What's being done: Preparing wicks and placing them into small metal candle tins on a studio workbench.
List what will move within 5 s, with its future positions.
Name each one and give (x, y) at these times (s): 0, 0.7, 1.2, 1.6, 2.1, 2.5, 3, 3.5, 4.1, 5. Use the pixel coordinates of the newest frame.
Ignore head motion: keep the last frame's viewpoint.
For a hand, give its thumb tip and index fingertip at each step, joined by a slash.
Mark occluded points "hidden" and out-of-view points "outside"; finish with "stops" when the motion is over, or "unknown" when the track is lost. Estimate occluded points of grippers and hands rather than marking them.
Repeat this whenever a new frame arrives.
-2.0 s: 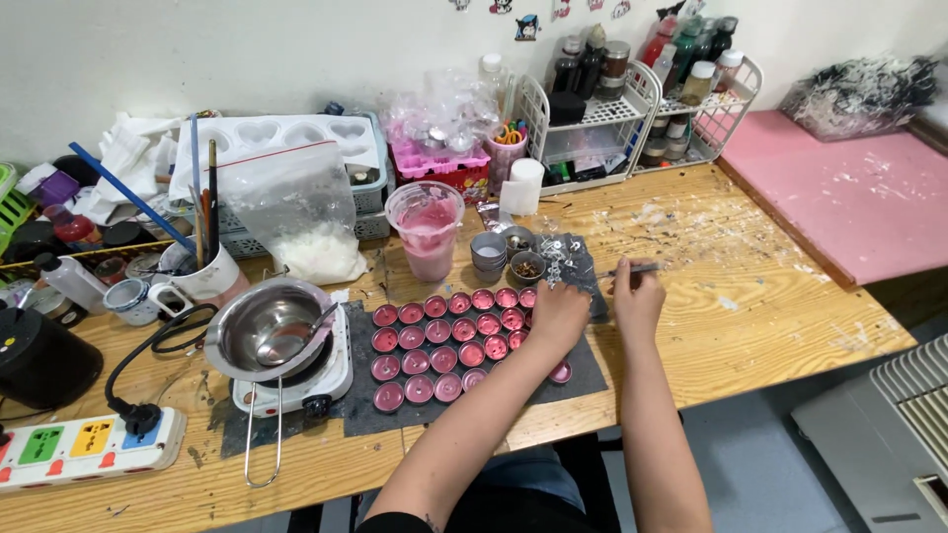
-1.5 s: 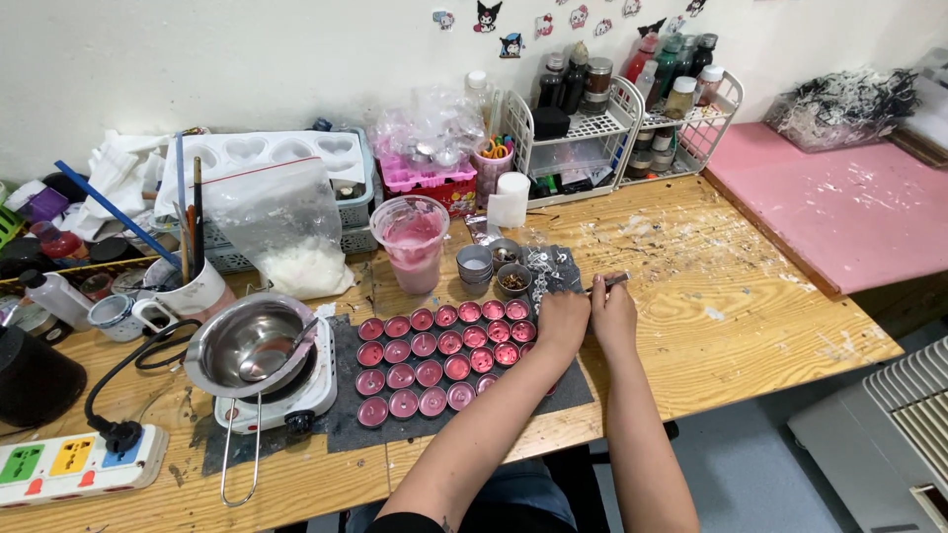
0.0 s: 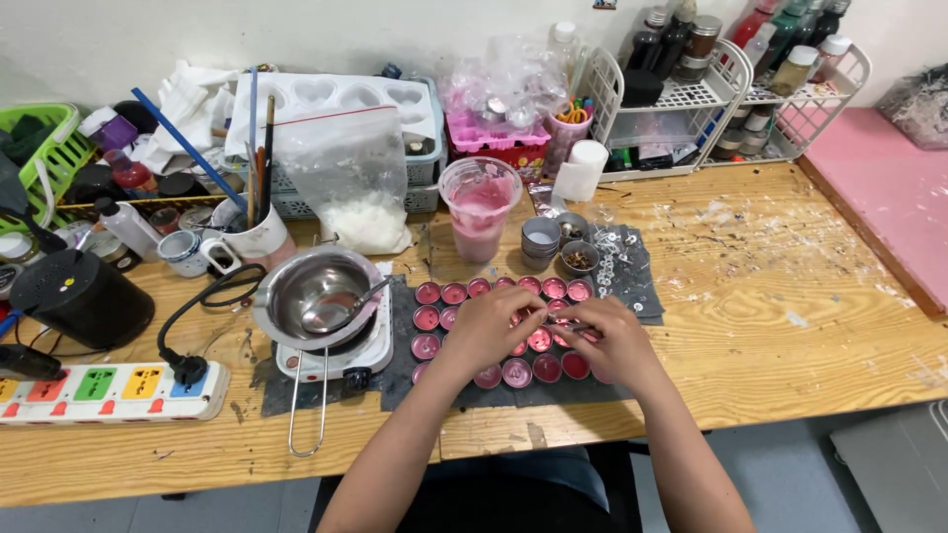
metal tweezers: (572, 329) (572, 321) (587, 340) (591, 345) (587, 360) (584, 361) (623, 333) (621, 285) (649, 271) (627, 335)
short wick with metal base: (545, 321) (552, 315) (567, 338) (574, 345) (571, 360) (570, 360) (574, 359) hidden hidden hidden
left hand: (545, 316)/(540, 312) (551, 316)/(549, 309) (566, 344)/(565, 318) (572, 349)/(571, 312) (570, 384)/(578, 333) (568, 380)/(578, 332) (568, 381)/(576, 332) (610, 338)/(608, 323) (616, 333)/(596, 324) (602, 345)/(599, 336)
right hand: (558, 334)/(559, 312) (564, 331)/(561, 307) (574, 349)/(571, 330) (580, 352)/(580, 340) (589, 366)/(585, 356) (589, 367)/(590, 357) (611, 339)/(610, 324) (608, 292)/(620, 289) (634, 273)/(639, 271) (618, 343)/(616, 334)

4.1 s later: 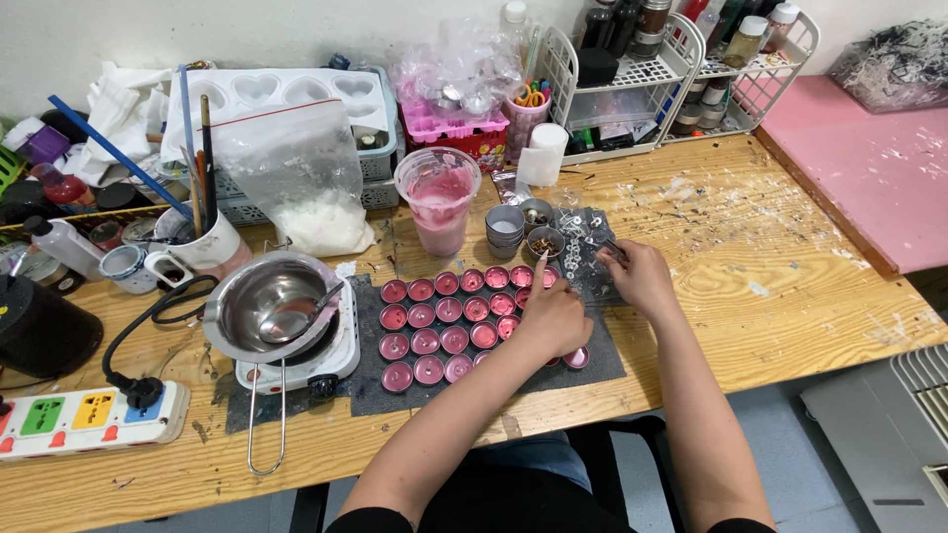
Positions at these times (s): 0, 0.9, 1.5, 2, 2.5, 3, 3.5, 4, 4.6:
metal tweezers: (615, 255) (594, 322) (591, 354) (589, 355) (585, 356) (584, 356) (579, 355) (656, 272) (636, 263)
short wick with metal base: hidden (572, 323) (571, 357) (570, 356) (569, 358) (570, 357) (568, 357) (573, 352) (573, 352)
left hand: (586, 319)/(566, 311) (570, 333)/(567, 324) (569, 382)/(577, 345) (570, 376)/(571, 342) (571, 376)/(568, 340) (574, 374)/(568, 340) (572, 378)/(568, 338) (573, 377)/(573, 341) (573, 347)/(569, 305)
right hand: (600, 257)/(605, 255) (585, 330)/(583, 321) (593, 359)/(589, 351) (588, 360)/(587, 352) (586, 361)/(587, 350) (586, 362)/(586, 354) (586, 362)/(587, 350) (639, 261)/(614, 267) (606, 257)/(602, 250)

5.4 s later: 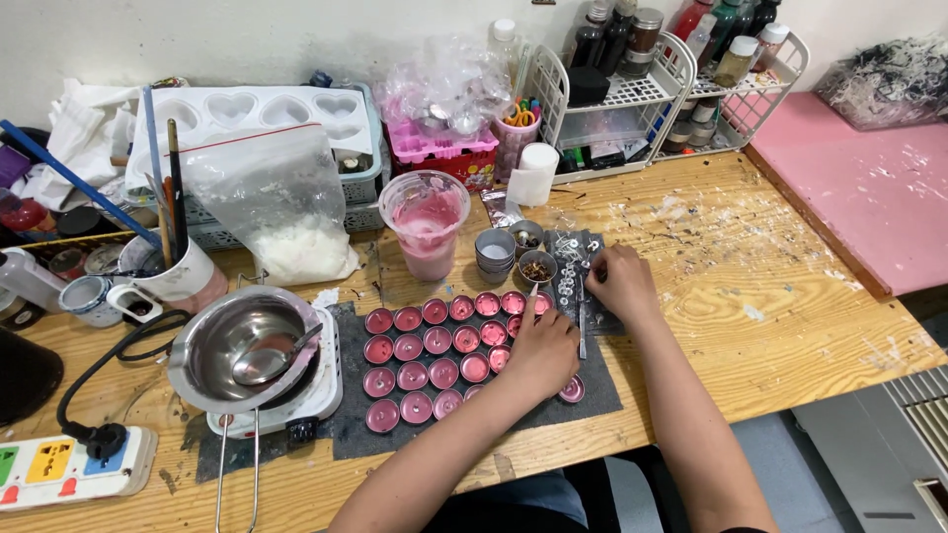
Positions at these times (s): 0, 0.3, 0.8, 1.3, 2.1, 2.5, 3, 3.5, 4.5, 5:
short wick with metal base: hidden (585, 264) (581, 271) (523, 334) (529, 336) (532, 339) (536, 339) (539, 354) (549, 352) (549, 351)
left hand: (571, 360)/(569, 340) (578, 357)/(568, 341) (566, 337)/(556, 307) (522, 340)/(524, 333) (518, 328)/(522, 346) (520, 334)/(491, 343) (528, 344)/(492, 344) (535, 361)/(501, 351) (528, 377)/(526, 361) (527, 367)/(525, 357)
right hand: (591, 274)/(597, 268) (588, 268)/(589, 258) (584, 280)/(585, 273) (528, 352)/(529, 339) (536, 348)/(536, 340) (545, 351)/(539, 339) (547, 353)/(543, 338) (552, 364)/(550, 350) (564, 358)/(560, 350) (564, 358)/(558, 351)

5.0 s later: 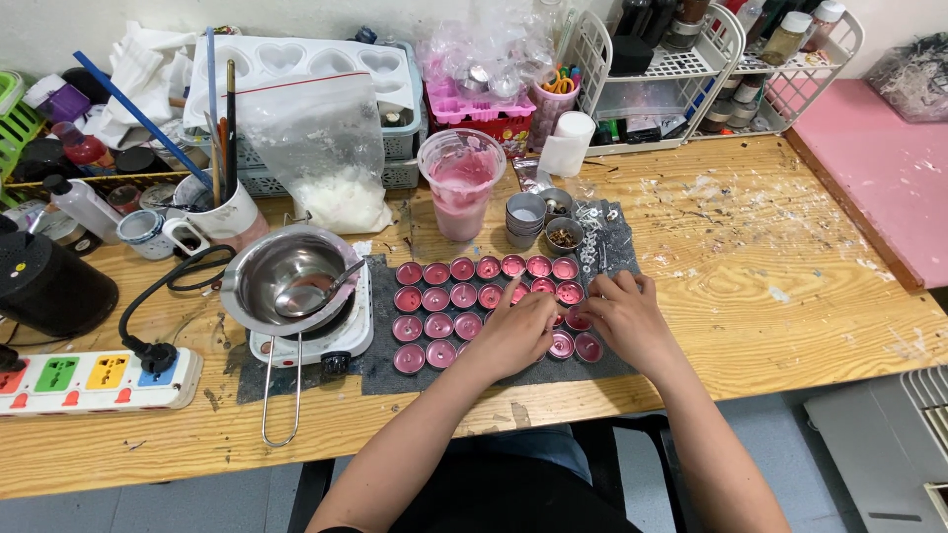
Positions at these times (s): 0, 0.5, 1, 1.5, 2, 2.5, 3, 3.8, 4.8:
short wick with metal base: hidden hidden (545, 297) (541, 289) (534, 290) (536, 269) (533, 273) (524, 272) (536, 264)
left hand: (551, 327)/(549, 317) (547, 316)/(543, 309) (547, 317)/(544, 295) (544, 314)/(541, 284) (536, 309)/(528, 253) (525, 289)/(528, 254) (529, 285)/(524, 267) (521, 282)/(522, 270) (516, 277)/(520, 263)
right hand: (587, 321)/(582, 314) (589, 323)/(582, 312) (557, 315)/(555, 292) (550, 299)/(549, 293) (540, 297)/(539, 284) (549, 273)/(549, 265) (541, 275)/(547, 267) (541, 280)/(546, 272) (548, 275)/(558, 272)

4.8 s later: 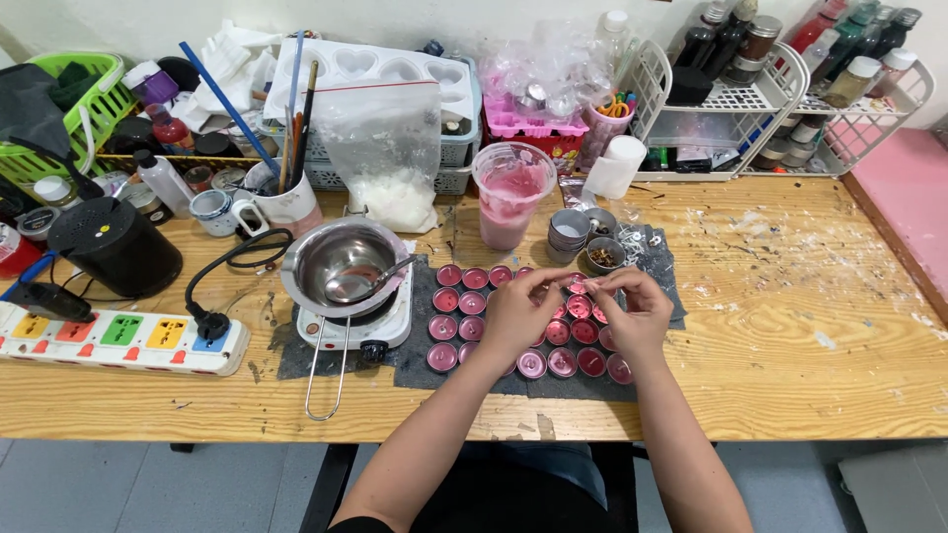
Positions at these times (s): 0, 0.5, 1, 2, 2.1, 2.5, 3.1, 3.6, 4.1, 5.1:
short wick with metal base: (581, 278) (580, 284) (600, 273) (561, 301) (560, 301) (555, 305) (553, 307) (554, 307) (554, 306) hidden
left hand: (559, 288)/(564, 275) (566, 286)/(571, 279) (540, 270)/(541, 264) (544, 311)/(551, 300) (543, 313)/(550, 302) (539, 317)/(544, 308) (539, 316)/(542, 307) (543, 317)/(544, 305) (544, 315)/(548, 297) (570, 322)/(582, 302)
right hand: (591, 290)/(602, 288) (586, 292)/(601, 285) (608, 281)/(629, 279) (571, 304)/(587, 301) (566, 306)/(581, 302) (560, 308)/(574, 304) (562, 308)/(571, 306) (562, 307)/(572, 303) (560, 306)/(571, 302) (639, 290)/(644, 282)

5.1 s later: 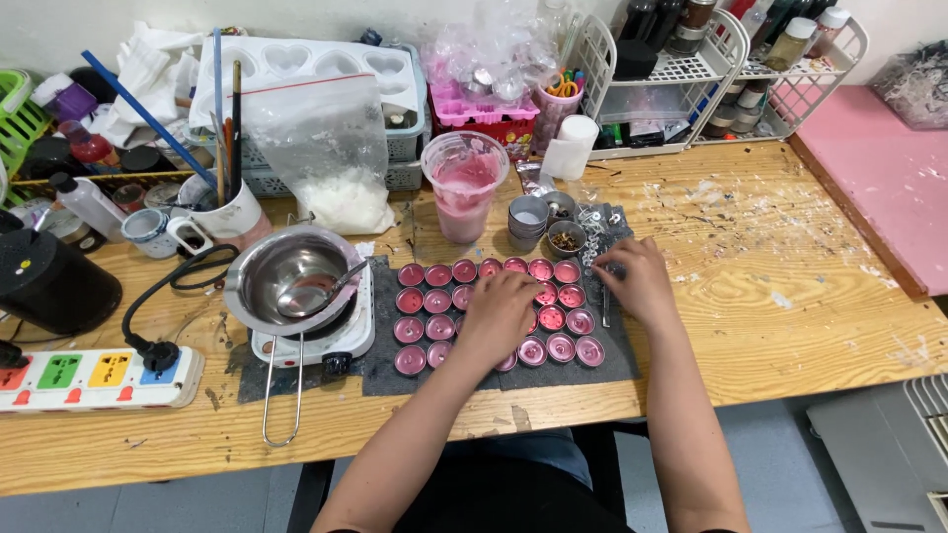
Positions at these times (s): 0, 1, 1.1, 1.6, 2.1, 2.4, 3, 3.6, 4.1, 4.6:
short wick with metal base: hidden (599, 261) (599, 265) (547, 295) (533, 304) (513, 313) (493, 322) (493, 322) (493, 321) hidden
left hand: (531, 310)/(541, 289) (589, 312)/(579, 305) (576, 311)/(576, 295) (534, 325)/(537, 295) (529, 319)/(528, 304) (500, 330)/(504, 307) (485, 336)/(488, 321) (488, 336)/(491, 320) (488, 336)/(488, 325) (496, 334)/(503, 331)
right hand: (597, 271)/(601, 263) (603, 265)/(607, 258) (603, 268)/(605, 261) (562, 302)/(561, 290) (542, 311)/(541, 297) (525, 324)/(523, 312) (503, 336)/(503, 326) (510, 337)/(502, 325) (508, 337)/(504, 323) (569, 277)/(572, 268)

